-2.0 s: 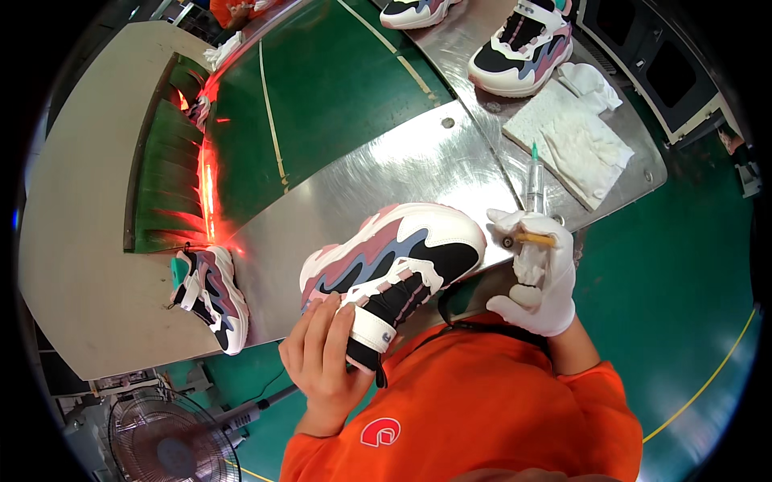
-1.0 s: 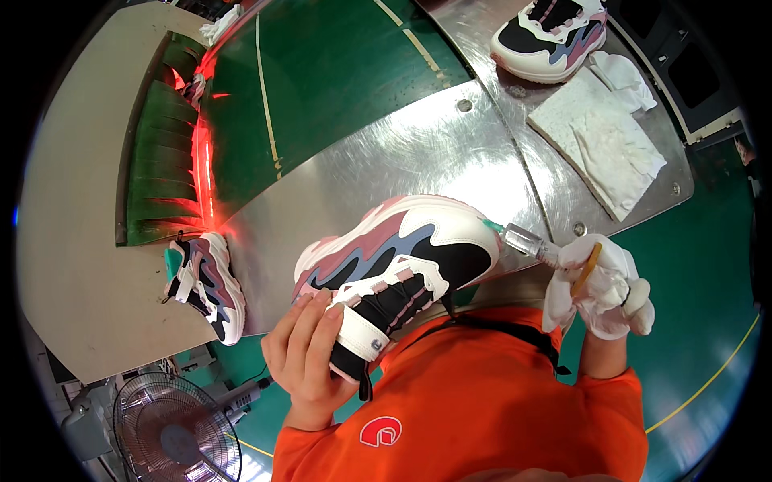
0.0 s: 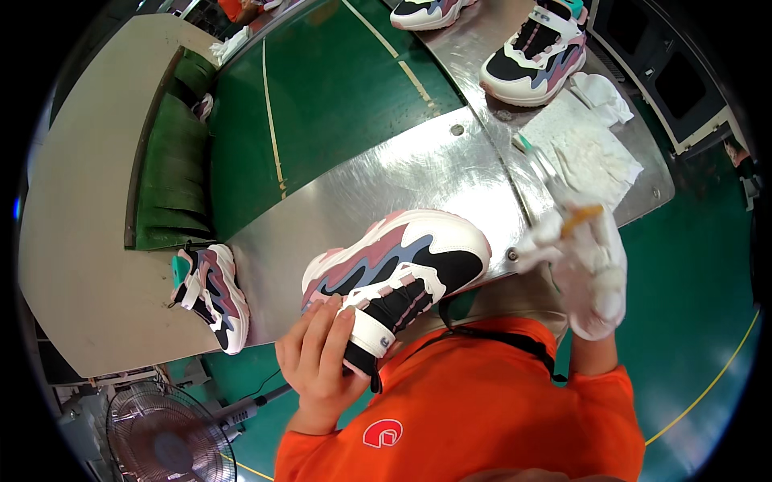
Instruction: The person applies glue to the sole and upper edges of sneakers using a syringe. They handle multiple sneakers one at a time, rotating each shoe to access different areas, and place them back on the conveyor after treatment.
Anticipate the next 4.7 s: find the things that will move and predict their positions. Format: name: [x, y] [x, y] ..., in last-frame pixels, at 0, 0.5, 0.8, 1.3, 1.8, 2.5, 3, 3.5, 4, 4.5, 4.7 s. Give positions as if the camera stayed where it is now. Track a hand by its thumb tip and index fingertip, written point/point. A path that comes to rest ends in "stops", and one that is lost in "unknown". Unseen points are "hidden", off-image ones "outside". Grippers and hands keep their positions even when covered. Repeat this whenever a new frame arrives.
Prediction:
glue syringe with green tip: [549, 177] [556, 171] [582, 177] [564, 178] [559, 201] [354, 204] [347, 172] [385, 190] [430, 222] [462, 235] [468, 237]
white, black and purple sneaker: [392, 275] [393, 273] [390, 241] [376, 257] [349, 284] [346, 280] [330, 248] [351, 239] [359, 245] [363, 242] [366, 243]
left hand: [384, 336]/[347, 307] [376, 334]/[342, 302] [354, 308]/[331, 233] [463, 249]/[464, 225] [308, 246]/[299, 167] [320, 228]/[318, 155] [266, 195]/[284, 148] [270, 186]/[290, 163] [272, 188]/[290, 165] [274, 185]/[291, 167] [275, 186]/[293, 171]
right hand: [583, 268]/[560, 199] [529, 279]/[552, 184] [522, 267]/[571, 196] [523, 261]/[562, 186] [585, 272]/[578, 209] [555, 348]/[437, 206] [451, 201]/[375, 169] [480, 224]/[414, 191] [537, 242]/[467, 197] [568, 268]/[499, 214] [569, 271]/[505, 217]

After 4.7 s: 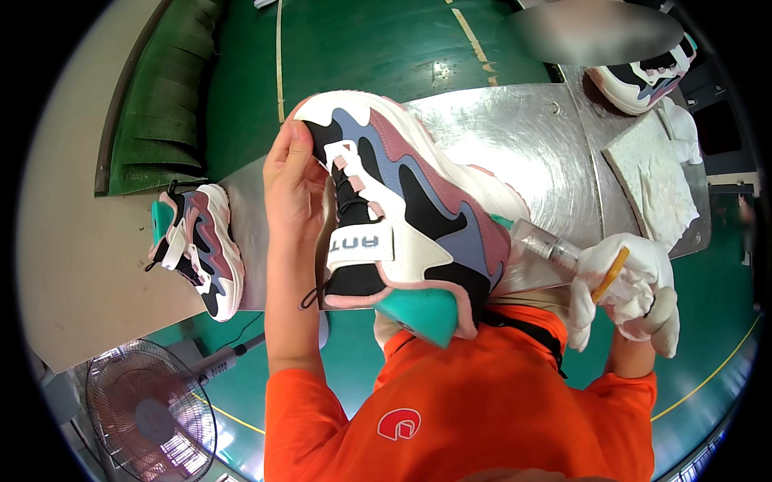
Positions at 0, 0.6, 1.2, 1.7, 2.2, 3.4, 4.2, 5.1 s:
glue syringe with green tip: [546, 247] [547, 244] [547, 233] [523, 233] [538, 231] [548, 247] [630, 202] [628, 200]
white, black and purple sneaker: [404, 211] [395, 204] [407, 182] [426, 215] [397, 239] [441, 252] [388, 206] [277, 7]
left hand: [295, 121]/[320, 104] [292, 111]/[319, 116] [329, 165]/[336, 149] [388, 247]/[378, 188] [334, 305]/[349, 288] [426, 355]/[429, 326] [371, 322]/[397, 280] [266, 61]/[279, 58]
right hand: [637, 321]/[593, 240] [629, 337]/[588, 263] [627, 362]/[581, 260] [603, 362]/[585, 334] [599, 362]/[554, 270] [556, 373]/[548, 262] [559, 278]/[618, 214] [554, 233]/[610, 206]

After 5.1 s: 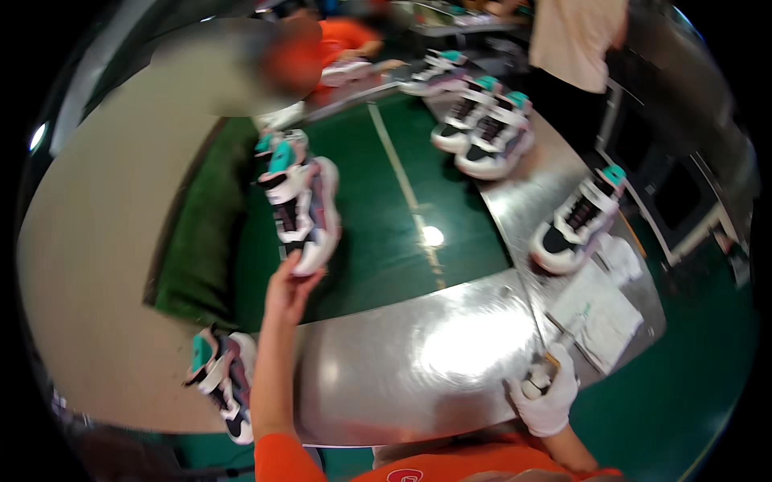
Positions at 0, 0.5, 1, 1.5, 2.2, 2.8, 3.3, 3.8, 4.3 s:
glue syringe with green tip: [567, 337] [572, 341] [580, 328] [578, 330] [573, 311] [572, 318] [593, 304] [591, 311] [591, 319]
white, black and purple sneaker: [304, 207] [302, 218] [291, 232] stops
white, black and purple sneaker: [464, 118] [464, 118] [464, 118] [453, 114] [383, 316] [395, 290] stops
white, black and purple sneaker: [579, 223] [579, 223] [579, 223] [579, 223] [579, 223] [594, 211] [224, 343] [177, 358] [176, 360]
white, black and purple sneaker: [497, 139] [497, 139] [497, 139] [481, 149] [521, 197] stops
left hand: [294, 253]/[302, 250] [283, 252]/[288, 259] [339, 223]/[328, 220] [445, 134]/[440, 121] [388, 325]/[357, 303] [599, 226]/[575, 195] [275, 380]/[231, 349] [175, 357]/[136, 360] [171, 368]/[135, 361]
right hand: [512, 380]/[551, 348] [529, 363]/[569, 334] [534, 370]/[575, 328] [530, 395]/[569, 342] [536, 354]/[560, 321] [566, 340]/[592, 303] [572, 328]/[595, 295] [569, 329]/[589, 299] [568, 339]/[595, 304]

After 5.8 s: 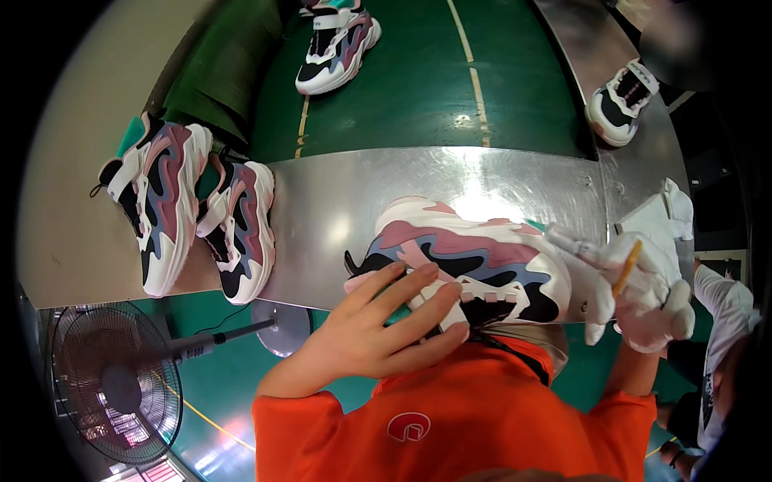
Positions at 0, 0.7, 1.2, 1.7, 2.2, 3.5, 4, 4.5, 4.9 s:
glue syringe with green tip: [575, 247] [480, 232] [511, 241] [536, 247] [548, 250] [598, 282] [602, 294] [603, 308] [607, 314]
white, black and purple sneaker: [458, 268] [437, 262] [453, 266] [455, 266] [460, 268] [464, 283] [460, 282] [467, 280] [473, 276]
left hand: [443, 330]/[456, 327] [445, 326]/[462, 330] [442, 330]/[462, 336] [440, 328]/[463, 332] [447, 336]/[461, 335] [437, 324]/[462, 318] [452, 338]/[465, 325] [460, 340]/[466, 325] [459, 339]/[471, 317]
right hand: [691, 326]/[593, 253] [605, 205]/[507, 239] [579, 234]/[600, 194] [593, 244]/[630, 199] [700, 248]/[616, 251] [697, 335]/[626, 295] [675, 359]/[610, 303] [653, 374]/[612, 319] [646, 404]/[595, 320]

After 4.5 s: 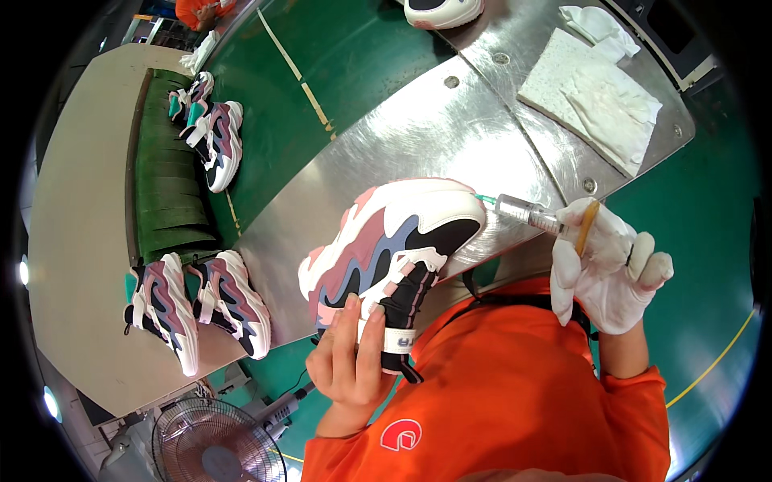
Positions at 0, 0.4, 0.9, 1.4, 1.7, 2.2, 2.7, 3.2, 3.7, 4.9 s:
glue syringe with green tip: [528, 213] [514, 224] [497, 209] [490, 219] [489, 216] [592, 136] [143, 12] [599, 113] [428, 143] [336, 157]
white, black and purple sneaker: [388, 259] [388, 254] [379, 219] [373, 213] [366, 211] [312, 244] [392, 277] [392, 260] [375, 237] [357, 223]
left hand: [384, 323]/[374, 308] [380, 322]/[367, 300] [344, 279]/[320, 222] [324, 299]/[311, 209] [397, 151]/[399, 127] [315, 209]/[321, 151] [367, 277]/[306, 192] [337, 224]/[296, 136] [294, 186]/[295, 108] [235, 195]/[246, 155]
right hand: [668, 268]/[558, 219] [639, 344]/[532, 233] [543, 365]/[550, 317] [503, 345]/[494, 274] [507, 340]/[489, 267] [593, 221]/[590, 155] [207, 218]/[133, 63] [585, 178]/[591, 123] [718, 388]/[583, 194] [459, 197]/[390, 166]

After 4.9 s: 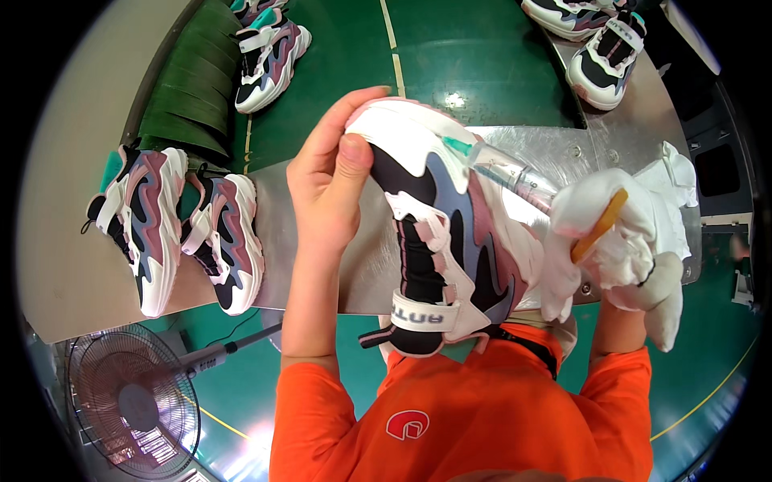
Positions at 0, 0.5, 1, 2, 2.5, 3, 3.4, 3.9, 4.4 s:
glue syringe with green tip: [516, 177] [511, 207] [531, 246] [565, 266] [559, 257] [549, 251] [539, 251] [552, 248] [567, 257]
white, black and purple sneaker: [446, 229] [427, 228] [423, 227] [414, 229] [392, 223] [383, 225] [383, 258] [392, 254] [413, 267]
left hand: [360, 135]/[373, 94] [338, 127]/[355, 104] [333, 130]/[350, 105] [327, 121]/[347, 122] [329, 119]/[348, 141] [337, 201]/[326, 182] [342, 292]/[339, 278] [345, 297]/[350, 282] [397, 350]/[401, 338]
right hand: [626, 285]/[557, 217] [606, 301]/[540, 239] [623, 351]/[562, 277] [638, 372]/[587, 293] [621, 365]/[579, 281] [613, 351]/[601, 329] [593, 369]/[586, 338] [589, 366]/[557, 278] [594, 356]/[560, 274]

